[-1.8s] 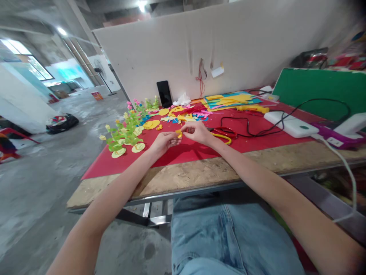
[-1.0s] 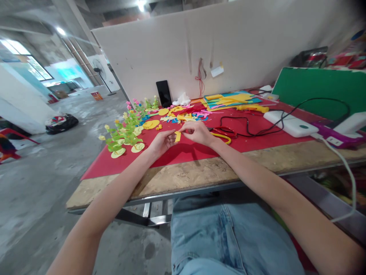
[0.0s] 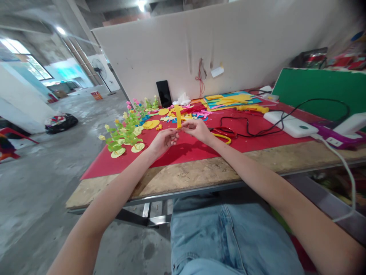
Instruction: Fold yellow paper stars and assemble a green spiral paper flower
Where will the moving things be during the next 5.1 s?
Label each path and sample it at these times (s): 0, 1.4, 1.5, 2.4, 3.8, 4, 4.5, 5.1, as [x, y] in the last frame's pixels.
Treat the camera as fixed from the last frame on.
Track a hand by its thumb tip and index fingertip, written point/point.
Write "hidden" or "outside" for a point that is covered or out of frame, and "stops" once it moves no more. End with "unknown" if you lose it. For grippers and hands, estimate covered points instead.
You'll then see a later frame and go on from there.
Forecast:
yellow paper strip: [179, 121] [174, 125] [174, 126] [172, 129] [174, 129] [178, 127] [181, 130] [179, 124]

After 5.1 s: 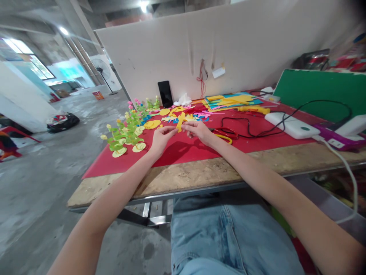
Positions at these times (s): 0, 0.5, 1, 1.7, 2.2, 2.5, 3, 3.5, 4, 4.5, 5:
yellow paper strip: [180, 125] [181, 126] [181, 126] [179, 132] [180, 127] [178, 129] stops
right hand: [182, 126]/[182, 129] [183, 129]/[184, 129] [183, 130]/[182, 128] [183, 131]/[180, 131] [182, 131]/[181, 132] stops

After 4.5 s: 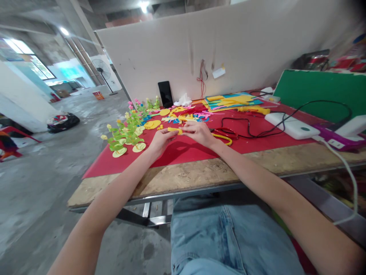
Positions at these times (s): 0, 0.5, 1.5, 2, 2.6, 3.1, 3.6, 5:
right hand: [182, 134]/[178, 131] [181, 134]/[178, 130] [180, 132]/[183, 133] [180, 133]/[182, 133] [181, 133]/[184, 137] [180, 135]/[183, 137] [182, 135]/[183, 137] [183, 131]/[183, 132]

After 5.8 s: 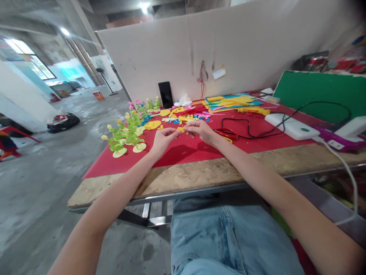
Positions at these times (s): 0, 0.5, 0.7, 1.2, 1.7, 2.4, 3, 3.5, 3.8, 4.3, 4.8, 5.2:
left hand: [181, 132]/[180, 134] [180, 130]/[180, 128] [179, 130]/[181, 127] [178, 129]/[179, 128] [181, 131]/[181, 133] [182, 132]/[180, 140] [182, 134]/[182, 143] [183, 133]/[183, 136] stops

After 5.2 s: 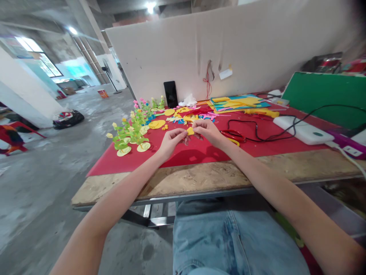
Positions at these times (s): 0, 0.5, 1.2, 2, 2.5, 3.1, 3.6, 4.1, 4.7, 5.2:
right hand: [194, 130]/[195, 134] [194, 131]/[195, 134] [194, 132]/[195, 134] [189, 133]/[186, 125] stops

